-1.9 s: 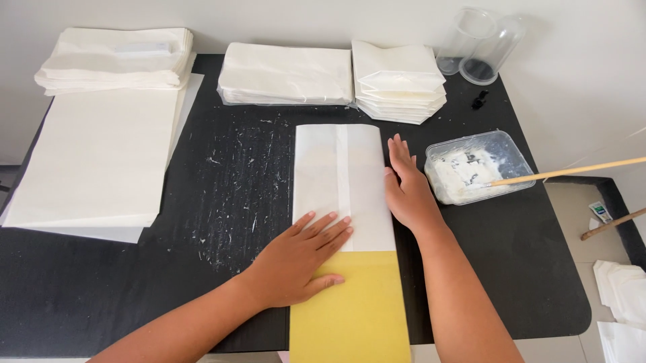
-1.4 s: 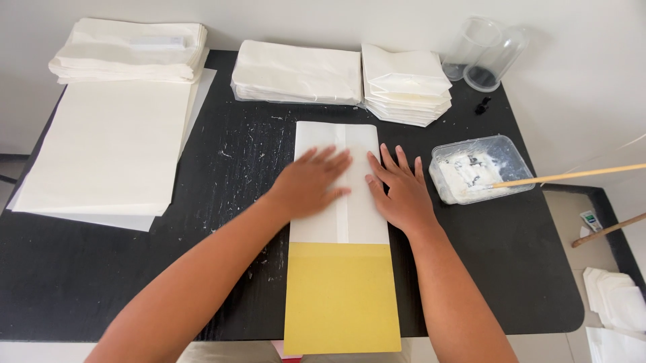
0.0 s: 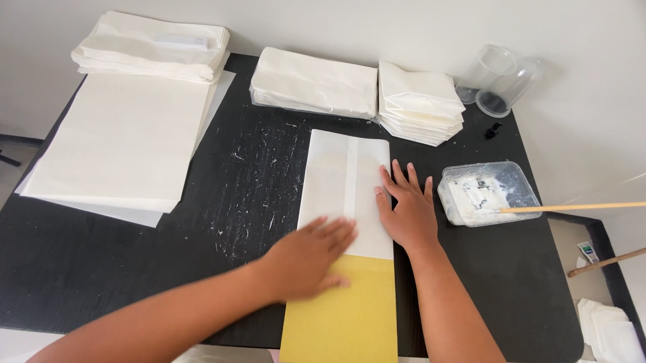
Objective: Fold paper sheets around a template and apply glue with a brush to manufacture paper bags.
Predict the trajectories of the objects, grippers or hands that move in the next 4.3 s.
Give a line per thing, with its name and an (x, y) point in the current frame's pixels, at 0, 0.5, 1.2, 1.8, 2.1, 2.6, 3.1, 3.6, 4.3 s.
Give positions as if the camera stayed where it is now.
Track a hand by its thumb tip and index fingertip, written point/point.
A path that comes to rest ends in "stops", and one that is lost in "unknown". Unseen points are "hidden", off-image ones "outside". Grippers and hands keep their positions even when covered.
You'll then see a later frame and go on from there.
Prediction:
white paper bag sleeve with a center seam: (347, 194) (347, 194) (347, 194) (347, 194) (347, 194) (347, 194) (347, 194) (339, 183) (341, 184)
left hand: (351, 279)/(355, 232) (363, 175)/(359, 149) (357, 259)/(359, 222) (367, 215)/(364, 179) (354, 297)/(361, 245) (366, 178)/(361, 150) (317, 282)/(326, 259) (316, 171)/(313, 154) (317, 158)/(311, 145)
right hand: (378, 189)/(381, 168) (378, 189)/(381, 168) (378, 188)/(381, 169) (377, 188)/(381, 169) (379, 189)/(380, 168) (378, 187)/(381, 169) (374, 189)/(379, 169) (366, 168)/(365, 157) (365, 161)/(371, 154)

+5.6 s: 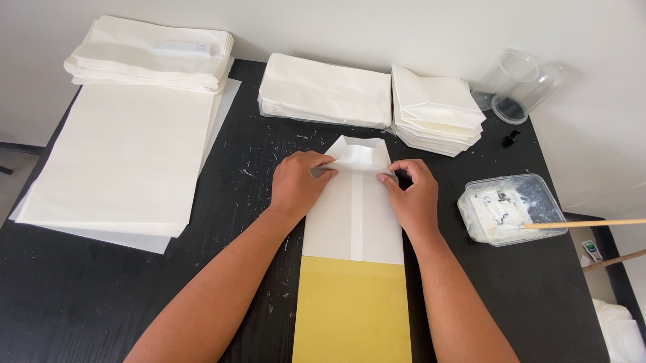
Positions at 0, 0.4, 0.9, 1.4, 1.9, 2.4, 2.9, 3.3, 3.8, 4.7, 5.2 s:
left hand: (329, 173)/(331, 161) (328, 183)/(335, 175) (328, 181)/(351, 162) (324, 166)/(339, 169) (389, 193)/(360, 181) (385, 173)/(371, 177) (387, 175)/(369, 177) (331, 173)/(351, 170) (344, 174)/(359, 168) (369, 221)/(372, 198) (379, 217)/(377, 202)
right hand: (381, 174)/(390, 170) (387, 186)/(379, 182) (389, 194)/(378, 182) (391, 196)/(381, 185) (391, 193)/(389, 176) (391, 192)/(397, 171) (389, 192)/(396, 171) (383, 192)/(380, 172) (385, 196)/(381, 172) (380, 190)/(376, 168) (388, 182)/(382, 163)

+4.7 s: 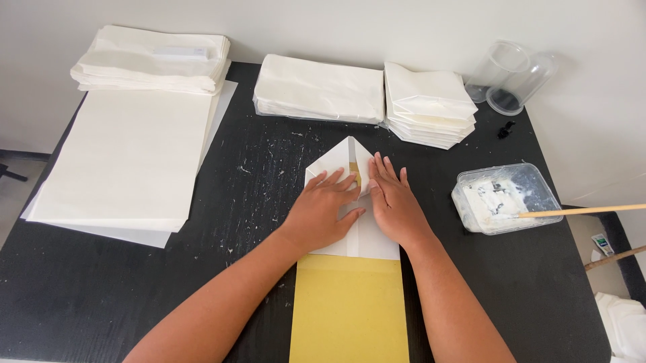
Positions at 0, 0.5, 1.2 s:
left hand: (362, 212)/(365, 190) (370, 207)/(369, 193) (360, 216)/(347, 176)

